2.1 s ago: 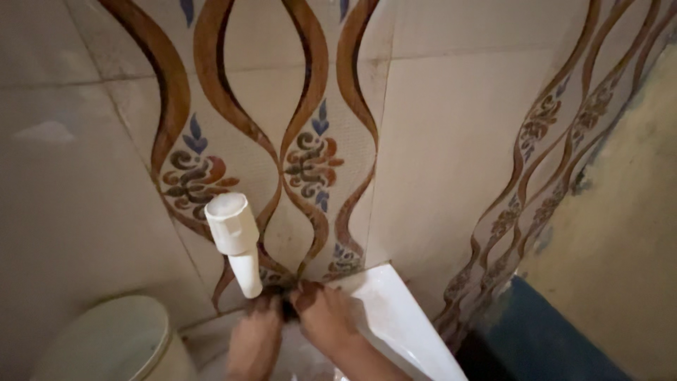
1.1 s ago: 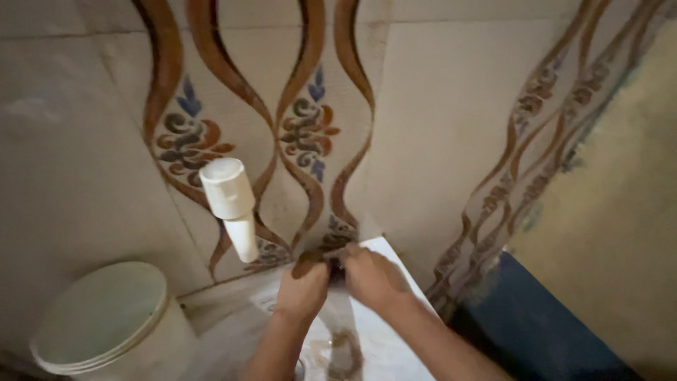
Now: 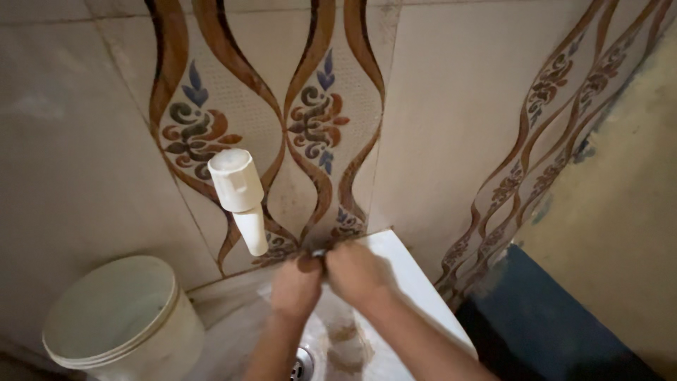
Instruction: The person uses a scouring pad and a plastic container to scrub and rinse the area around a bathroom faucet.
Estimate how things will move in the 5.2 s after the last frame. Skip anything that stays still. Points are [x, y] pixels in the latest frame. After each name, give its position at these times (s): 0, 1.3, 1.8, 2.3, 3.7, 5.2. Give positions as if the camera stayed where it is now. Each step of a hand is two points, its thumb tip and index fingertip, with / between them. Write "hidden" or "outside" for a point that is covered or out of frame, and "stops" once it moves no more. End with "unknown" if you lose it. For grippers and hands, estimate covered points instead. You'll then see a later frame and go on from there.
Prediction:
dark steel scouring pad: [320, 260] [319, 262] [252, 302] [189, 378] [335, 302] [301, 261]
white plastic container: [125, 323] [125, 323] [125, 323] [131, 326] outside [298, 361]
left hand: [311, 274]/[312, 275] [303, 265]/[303, 252] [228, 281]/[222, 268] [164, 362]/[165, 345] [311, 319]/[306, 317] [278, 270]/[277, 271]
right hand: [336, 275]/[339, 270] [310, 268]/[315, 255] [245, 308]/[237, 280] outside/[164, 324] [334, 325]/[321, 298] [310, 269]/[306, 263]

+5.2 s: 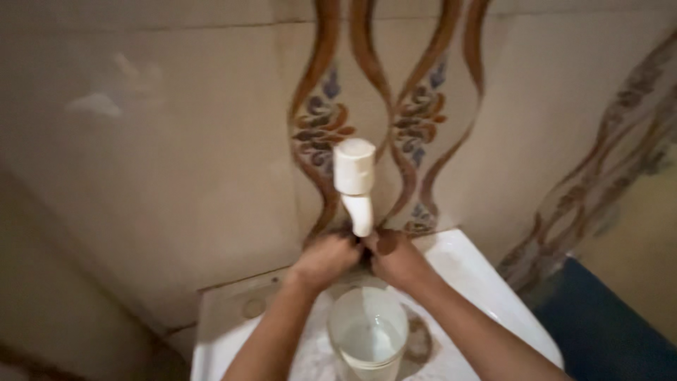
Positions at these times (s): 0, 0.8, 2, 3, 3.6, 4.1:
dark steel scouring pad: [364, 252] [232, 289] [275, 295] [408, 273] [456, 297] [456, 297]
white plastic container: [368, 334] [368, 334] [368, 334] [368, 334] [356, 340] [310, 334]
left hand: [344, 258]/[342, 259] [248, 298]/[253, 292] [279, 294]/[283, 274] [347, 266]/[349, 259] [328, 319]/[325, 304] [341, 304]/[338, 267]
right hand: [379, 257]/[374, 252] [263, 284]/[263, 279] [305, 291]/[301, 288] [427, 244]/[421, 220] [394, 289]/[398, 290] [378, 297]/[369, 302]

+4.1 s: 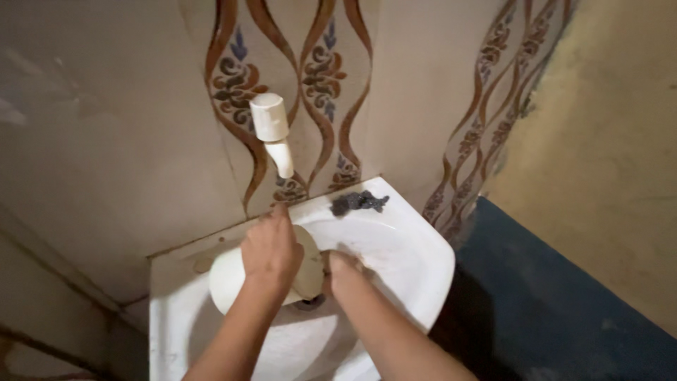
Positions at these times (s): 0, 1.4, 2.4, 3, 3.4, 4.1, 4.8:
white plastic container: [264, 273] [302, 259] [241, 245] [331, 211] [337, 90] [339, 66] [327, 109]
left hand: [285, 239]/[279, 212] [315, 230]/[316, 213] [197, 216]/[206, 198] [276, 175]/[280, 182] [279, 94]/[273, 88] [292, 116]/[274, 93] [261, 139]/[263, 107]
right hand: [324, 244]/[318, 250] [350, 225]/[335, 224] [229, 123]/[210, 118] [346, 170]/[338, 174] [349, 40]/[348, 17] outside/[304, 4] [336, 43]/[336, 38]

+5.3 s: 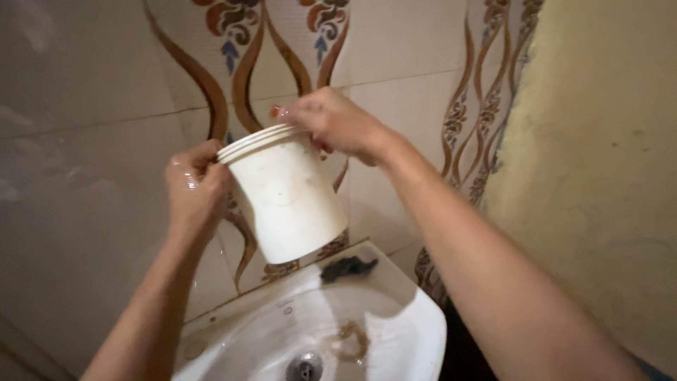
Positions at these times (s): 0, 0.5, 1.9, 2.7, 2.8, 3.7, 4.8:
white plastic container: [284, 193] [290, 190] [181, 115] [305, 101] [307, 94] [324, 78] [361, 122]
left hand: [219, 174]/[234, 173] [212, 147]/[227, 137] [187, 195]/[210, 158] [232, 149]/[251, 118] [231, 153]/[256, 121] [277, 152]/[266, 146] [295, 124]/[315, 88]
right hand: [278, 114]/[291, 140] [274, 118]/[288, 138] [128, 32]/[113, 8] [264, 45]/[240, 22] [275, 41]/[255, 21] [303, 35]/[295, 26] [341, 49]/[346, 73]

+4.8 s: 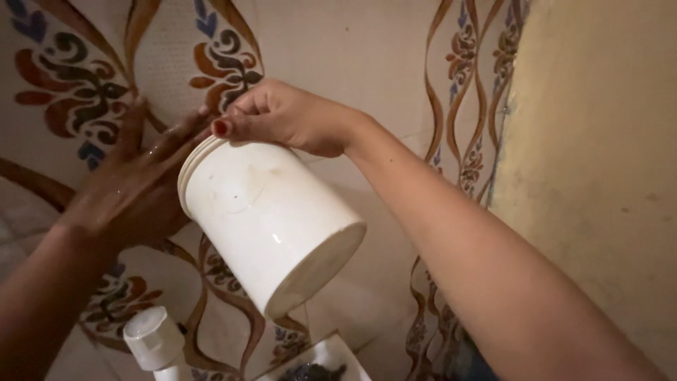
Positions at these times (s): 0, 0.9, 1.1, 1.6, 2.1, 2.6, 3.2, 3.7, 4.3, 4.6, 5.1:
white plastic container: [269, 220] [296, 160] [282, 147] [269, 135] [335, 165] [303, 143] [338, 170] [361, 210] [394, 262] [421, 273] [388, 179]
left hand: [205, 208]/[231, 161] [243, 216]/[272, 194] [231, 205]/[253, 178] [232, 224]/[255, 198] [234, 185]/[249, 155] [247, 213]/[274, 196] [287, 219]/[322, 197] [281, 233]/[283, 223] [323, 273]/[323, 264] [349, 267]/[346, 245] [343, 222]/[355, 194]
right hand: [219, 132]/[252, 151] [266, 52]/[280, 95] [253, 32]/[276, 80] [236, 23]/[251, 72] [289, 65]/[307, 103] [267, 63]/[264, 71] [295, 94]/[295, 113] [340, 150]/[358, 143] [364, 236]/[356, 225] [400, 240]/[408, 241] [362, 109]/[358, 131]

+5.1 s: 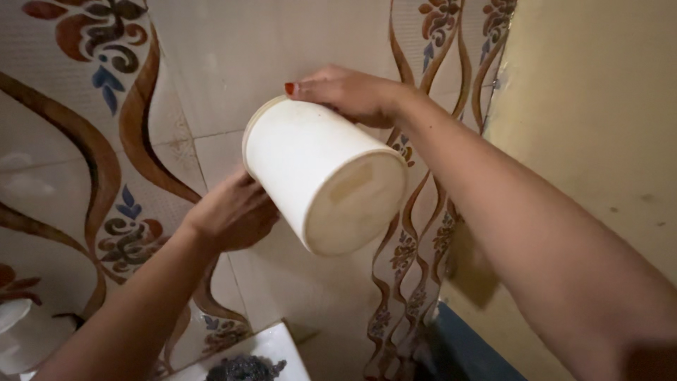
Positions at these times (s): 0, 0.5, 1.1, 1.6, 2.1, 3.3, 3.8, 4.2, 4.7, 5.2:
white plastic container: [323, 175] [334, 226] [373, 177] [368, 201] [411, 178] [363, 208] [255, 230] [148, 349] outside outside
left hand: [278, 219]/[296, 186] [270, 235]/[270, 216] [306, 223]/[329, 192] [306, 232]/[321, 207] [345, 200]/[366, 171] [303, 236]/[300, 214] [202, 325]/[245, 255] [81, 326]/[89, 314] [65, 314]/[64, 295] [51, 299]/[32, 338]
right hand: [286, 90]/[291, 116] [306, 169]/[335, 173] [321, 100]/[343, 131] [354, 148]/[381, 154] [361, 107]/[388, 130] [315, 134]/[329, 151] [220, 154]/[236, 177] [125, 292]/[166, 299] outside outside

